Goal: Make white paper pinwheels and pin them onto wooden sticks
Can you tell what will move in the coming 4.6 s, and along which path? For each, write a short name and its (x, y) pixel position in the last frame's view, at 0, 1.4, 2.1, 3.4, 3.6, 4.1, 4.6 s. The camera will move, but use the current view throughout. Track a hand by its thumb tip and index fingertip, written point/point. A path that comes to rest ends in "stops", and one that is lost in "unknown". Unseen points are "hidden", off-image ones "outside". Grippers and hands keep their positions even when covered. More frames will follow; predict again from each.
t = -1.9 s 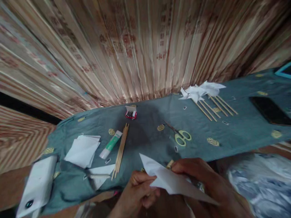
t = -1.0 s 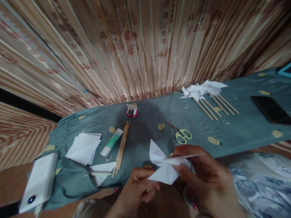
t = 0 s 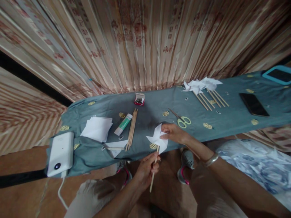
white paper pinwheel on a wooden stick: (159, 140) (160, 142) (160, 140) (169, 114) (172, 113) (174, 116) (170, 115)
left hand: (159, 153)/(158, 156) (161, 153)/(161, 157) (160, 153)/(161, 154) (175, 130)/(172, 129) (178, 130)/(174, 128) (179, 133)/(174, 130) (173, 132)/(169, 130)
right hand: (159, 139)/(160, 135) (160, 139)/(159, 134) (159, 140)/(159, 134) (180, 117)/(177, 113) (180, 119)/(177, 114) (190, 109)/(187, 109) (182, 117)/(181, 117)

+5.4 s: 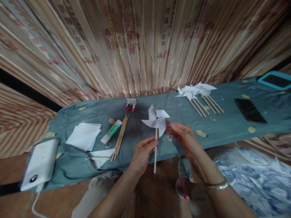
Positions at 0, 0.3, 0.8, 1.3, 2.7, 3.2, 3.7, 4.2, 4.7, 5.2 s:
white paper pinwheel on a wooden stick: (157, 122) (164, 126) (168, 129) (170, 130) (163, 126) (159, 123) (157, 122) (158, 123) (166, 127) (167, 128)
left hand: (160, 141)/(158, 137) (165, 147)/(163, 143) (167, 149)/(166, 145) (168, 151)/(168, 147) (165, 145)/(163, 141) (162, 142)/(159, 138) (161, 141)/(158, 137) (162, 143)/(158, 138) (168, 149)/(165, 143) (168, 149)/(165, 143)
right hand: (168, 126)/(166, 129) (177, 118)/(174, 118) (185, 114)/(173, 115) (182, 116)/(171, 118) (175, 123)/(172, 118) (170, 126)/(170, 131) (162, 131)/(163, 139) (175, 123)/(174, 132) (178, 122)/(177, 120) (178, 124)/(177, 124)

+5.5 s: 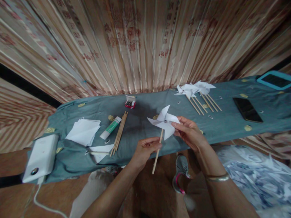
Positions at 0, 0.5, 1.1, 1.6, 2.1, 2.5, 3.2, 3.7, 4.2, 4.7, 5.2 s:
white paper pinwheel on a wooden stick: (164, 125) (163, 124) (162, 124) (161, 123) (162, 125) (165, 126) (161, 124) (158, 122) (158, 122) (163, 126) (162, 126)
left hand: (165, 144)/(163, 139) (165, 144)/(162, 138) (163, 143)/(161, 138) (163, 143)/(161, 138) (163, 144)/(161, 139) (165, 147)/(164, 142) (163, 144)/(161, 139) (161, 142)/(160, 137) (160, 141)/(159, 137) (163, 147)/(162, 141) (163, 146)/(161, 140)
right hand: (171, 123)/(171, 120) (166, 128)/(166, 124) (172, 120)/(169, 122) (169, 121)/(169, 121) (173, 118)/(170, 120) (174, 119)/(168, 115) (167, 124)/(165, 114) (167, 125)/(165, 114) (173, 119)/(166, 115) (179, 112)/(172, 113) (175, 114)/(177, 111)

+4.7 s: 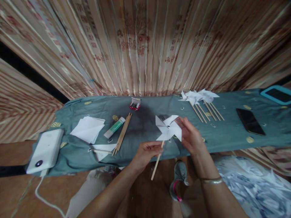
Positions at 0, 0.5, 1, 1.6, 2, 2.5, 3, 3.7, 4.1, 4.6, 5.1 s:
white paper pinwheel on a wooden stick: (167, 130) (166, 130) (163, 126) (164, 128) (164, 128) (163, 127) (161, 124) (159, 124) (159, 124) (162, 128) (159, 126)
left hand: (167, 150)/(165, 144) (166, 149)/(163, 144) (164, 146)/(160, 140) (164, 147)/(160, 141) (165, 147)/(161, 141) (164, 146)/(161, 141) (162, 144)/(158, 138) (161, 143)/(157, 138) (161, 143)/(157, 139) (162, 148)/(159, 143) (160, 146)/(156, 141)
right hand: (184, 118)/(177, 118) (180, 120)/(181, 117) (176, 123)/(178, 119) (172, 127)/(171, 120) (170, 128)/(171, 121) (170, 126)/(168, 125) (170, 126)/(168, 129) (163, 131)/(162, 135) (175, 125)/(174, 132) (174, 123)/(173, 123) (169, 125)/(170, 126)

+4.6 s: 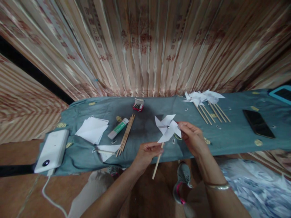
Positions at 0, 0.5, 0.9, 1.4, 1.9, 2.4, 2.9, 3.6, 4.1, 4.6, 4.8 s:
white paper pinwheel on a wooden stick: (167, 130) (163, 128) (160, 127) (160, 127) (162, 127) (161, 127) (159, 126) (160, 125) (165, 125) (164, 123) (164, 121)
left hand: (167, 150)/(163, 145) (164, 148)/(160, 142) (162, 146)/(159, 141) (162, 145)/(159, 140) (163, 148)/(161, 143) (163, 147)/(160, 142) (162, 145)/(159, 140) (162, 145)/(160, 140) (166, 146)/(163, 142) (165, 142)/(162, 138) (165, 141)/(162, 136)
right hand: (179, 124)/(178, 125) (174, 127)/(175, 127) (170, 129)/(170, 130) (167, 130)/(168, 134) (173, 126)/(172, 124) (171, 129)/(171, 129) (167, 131)/(168, 133) (169, 128)/(167, 131) (173, 123)/(172, 122) (168, 125)/(168, 122) (165, 124)/(166, 122)

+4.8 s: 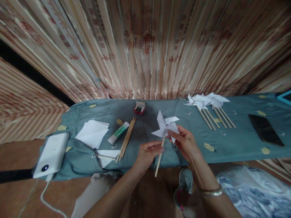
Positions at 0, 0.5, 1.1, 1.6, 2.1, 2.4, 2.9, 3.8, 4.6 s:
white paper pinwheel on a wooden stick: (166, 129) (152, 113) (184, 96) (190, 104) (187, 106) stops
white paper square: (92, 134) (92, 134) (92, 134) (92, 134) (92, 134) (92, 134) (92, 134) (91, 132) (138, 142)
left hand: (168, 149)/(164, 143) (156, 131)/(154, 127) (160, 133)/(157, 129) (160, 140)/(159, 135) (157, 155)/(156, 163) (120, 140)/(122, 137) (103, 138)/(100, 130) (99, 135)/(99, 134) (128, 143)/(127, 138)
right hand: (168, 131)/(168, 128) (154, 143)/(157, 145) (182, 123)/(184, 127) (196, 121)/(199, 123) (160, 140)/(160, 135) (150, 147)/(153, 136) (150, 146)/(152, 135) (150, 145)/(152, 134) (159, 147)/(166, 130)

